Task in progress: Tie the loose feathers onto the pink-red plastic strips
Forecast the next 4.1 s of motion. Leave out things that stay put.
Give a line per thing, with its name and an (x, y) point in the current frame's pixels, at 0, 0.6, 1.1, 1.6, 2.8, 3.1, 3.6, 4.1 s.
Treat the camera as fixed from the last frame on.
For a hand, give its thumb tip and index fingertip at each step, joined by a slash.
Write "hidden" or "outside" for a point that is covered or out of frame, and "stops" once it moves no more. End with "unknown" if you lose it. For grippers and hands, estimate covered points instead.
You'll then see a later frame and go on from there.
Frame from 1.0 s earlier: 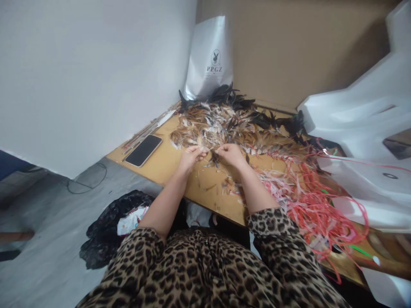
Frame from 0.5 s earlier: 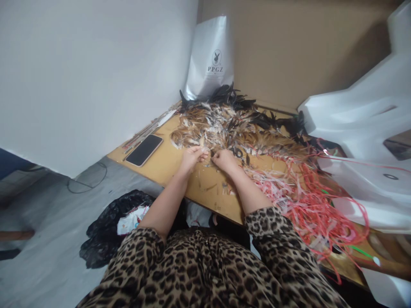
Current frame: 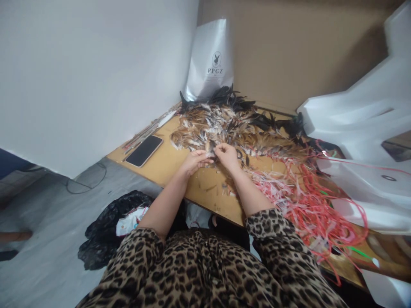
small bunch of brown feathers: (207, 149) (207, 149) (208, 148) (202, 143) (206, 147) (205, 146) (202, 142) (205, 145)
left hand: (209, 155)/(210, 155) (207, 155)/(208, 154) (210, 155)/(211, 155) (204, 149)/(204, 150) (209, 153)/(208, 153) stops

